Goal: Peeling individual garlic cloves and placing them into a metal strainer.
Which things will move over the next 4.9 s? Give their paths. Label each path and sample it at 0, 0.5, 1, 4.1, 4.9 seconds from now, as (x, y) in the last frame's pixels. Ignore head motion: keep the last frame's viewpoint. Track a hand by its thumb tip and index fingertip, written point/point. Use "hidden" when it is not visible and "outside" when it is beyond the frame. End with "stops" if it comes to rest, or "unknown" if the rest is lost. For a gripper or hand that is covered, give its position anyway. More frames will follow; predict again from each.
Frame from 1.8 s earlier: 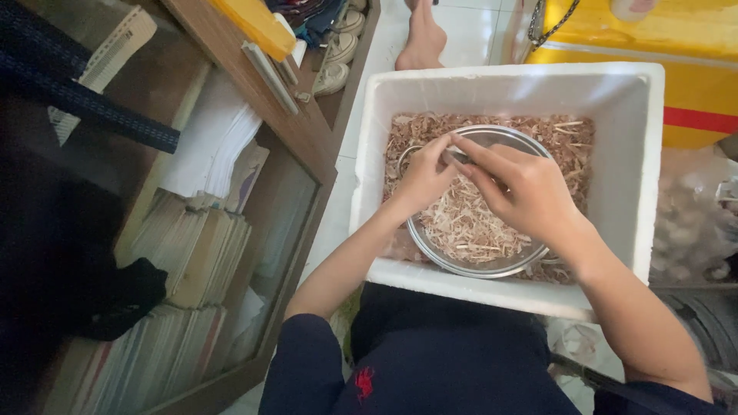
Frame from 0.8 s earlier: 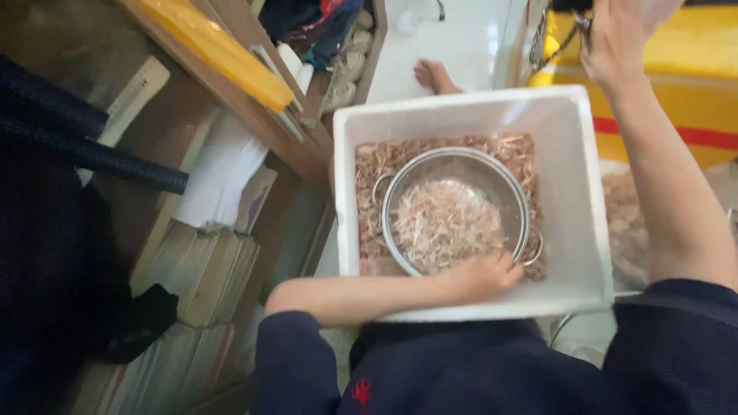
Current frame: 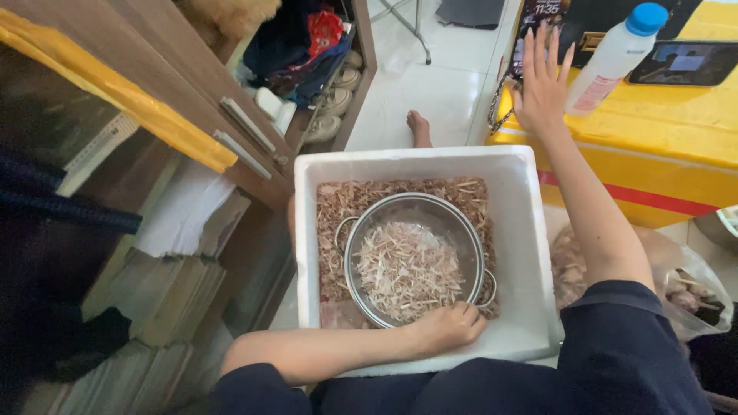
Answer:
small wooden-handled knife: (514, 88) (591, 91) (653, 57) hidden (425, 263)
white garlic bulb with stem: hidden hidden hidden (470, 248) (381, 258)
left hand: (466, 322)/(472, 315) (490, 308)/(496, 300) (495, 319)/(501, 310) (471, 263)/(475, 247) (379, 272)/(374, 239)
right hand: (512, 79)/(528, 34) (589, 72)/(619, 37) (649, 39)/(699, 21) unknown

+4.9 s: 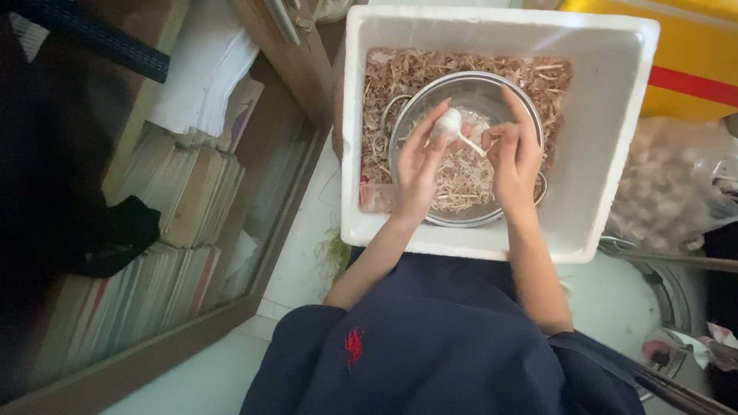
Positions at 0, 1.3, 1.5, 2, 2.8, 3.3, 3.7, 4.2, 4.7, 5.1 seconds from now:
small wooden-handled knife: (492, 143) (466, 165) (458, 162) (457, 154) stops
white garlic bulb with stem: (449, 123) (431, 136) (437, 136) stops
left hand: (445, 136)/(444, 103) (422, 143)/(424, 115) (429, 147)/(429, 119) (431, 147)/(428, 120) (431, 147)/(427, 121) (431, 148)/(427, 122) (432, 148)/(428, 121) (432, 146)/(432, 117) stops
right hand: (513, 131)/(507, 92) (475, 165)/(479, 127) (458, 162)/(450, 127) (453, 159)/(449, 130) stops

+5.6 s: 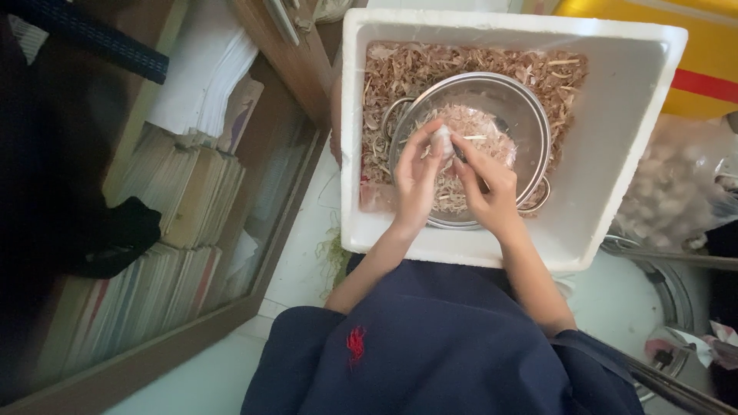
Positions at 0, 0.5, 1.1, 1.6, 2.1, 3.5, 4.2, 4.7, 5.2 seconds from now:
small wooden-handled knife: (461, 156) (460, 155) (459, 155) (458, 155) (457, 155) (459, 158) (493, 133) (538, 145) (553, 160)
white garlic bulb with stem: (442, 141) (442, 141) (442, 141) (441, 141) (440, 141) (442, 143) (447, 110) (489, 171) (502, 196)
left hand: (436, 144)/(436, 120) (437, 145)/(439, 122) (437, 144)/(438, 122) (438, 142)/(439, 122) (437, 142)/(438, 123) (438, 144)/(440, 125) (439, 104)/(446, 85) (492, 157)/(515, 126) (514, 190)/(535, 167)
right hand: (458, 161)/(451, 137) (457, 162)/(452, 137) (456, 162)/(451, 136) (455, 162)/(450, 135) (454, 162)/(449, 135) (454, 166)/(450, 138) (470, 132)/(476, 98) (538, 122)/(541, 106) (525, 160)/(540, 135)

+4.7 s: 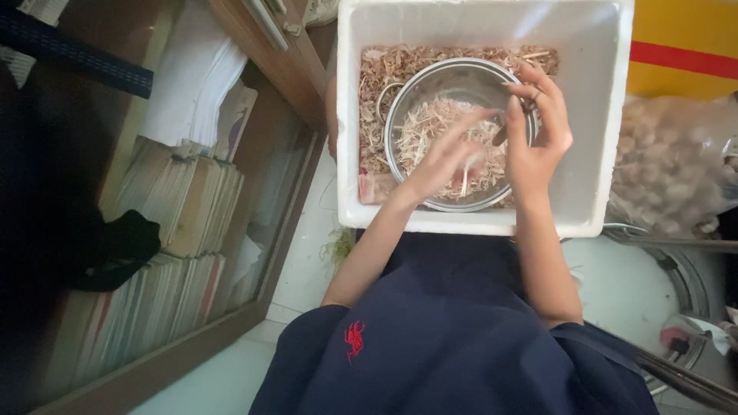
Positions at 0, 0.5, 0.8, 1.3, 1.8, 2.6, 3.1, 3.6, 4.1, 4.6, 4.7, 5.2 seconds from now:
small wooden-handled knife: (510, 127) (525, 139) (476, 138) (483, 128) (479, 107) (407, 268) (382, 302) (346, 352) (333, 350) (525, 65) (547, 22) (495, 122)
white garlic bulb with stem: (470, 159) (486, 182) hidden hidden hidden (432, 335) (404, 369) outside outside (581, 109) (580, 70) hidden
left hand: (472, 145)/(492, 114) (496, 175)/(515, 153) (469, 157)/(464, 142) (486, 147)/(478, 134) (495, 127)/(489, 111) (397, 277)/(431, 283) unknown
right hand: (508, 104)/(509, 89) (499, 141)/(511, 117) (565, 190)/(576, 169) (550, 277)/(558, 257) (602, 286)/(593, 278) (572, 315)/(564, 312) (561, 304)/(550, 296) (552, 306)/(544, 297) (503, 325)/(499, 317) unknown

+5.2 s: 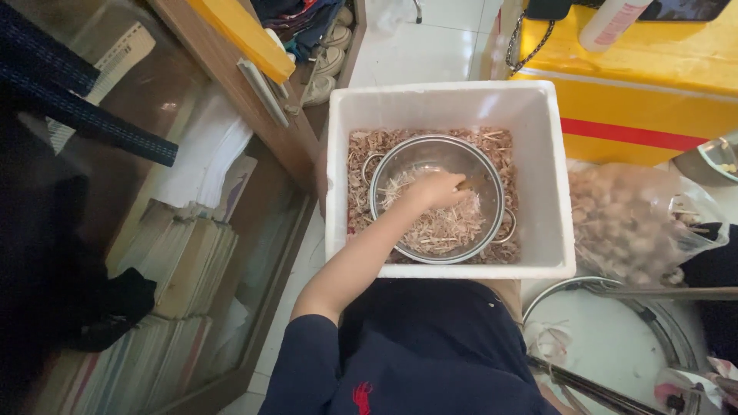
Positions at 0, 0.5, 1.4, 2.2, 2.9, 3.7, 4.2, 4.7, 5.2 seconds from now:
small wooden-handled knife: (464, 184) (465, 201) (474, 219) (481, 228) stops
left hand: (464, 194)/(461, 183) (467, 209)/(446, 214) (475, 223)/(482, 219) (472, 236)/(460, 231) stops
right hand: (532, 387)/(533, 379) (481, 288)/(470, 280) (510, 97)/(568, 69) (472, 118)/(515, 79) (475, 120)/(515, 78) (476, 125)/(513, 77) stops

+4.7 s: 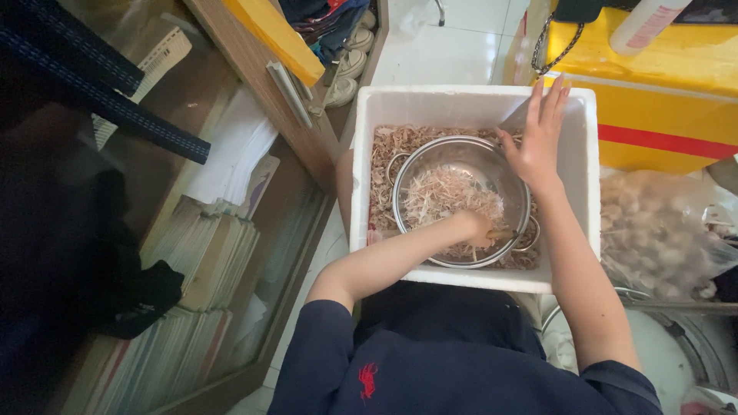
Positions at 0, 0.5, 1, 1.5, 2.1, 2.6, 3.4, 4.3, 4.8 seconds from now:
small wooden-handled knife: (498, 234) (499, 233) (499, 233) (492, 165) (524, 123) (515, 133) (502, 140) (496, 147) (500, 146)
white garlic bulb with stem: hidden hidden hidden hidden (471, 153) (468, 133) (464, 116) (466, 119) (470, 123)
left hand: (485, 242)/(474, 238) (486, 242)/(474, 238) (488, 240)/(475, 237) (498, 173)/(490, 175) (498, 156)/(491, 131) (486, 145)/(479, 123) (477, 128)/(470, 100) (475, 131)/(470, 104) (481, 136)/(474, 107)
right hand: (500, 131)/(538, 81) (501, 130)/(539, 81) (501, 129)/(541, 80) (541, 110)/(544, 83) (501, 124)/(491, 115) (503, 133)/(502, 118) (488, 138)/(488, 117) (485, 140)/(477, 122) (492, 137)/(484, 118)

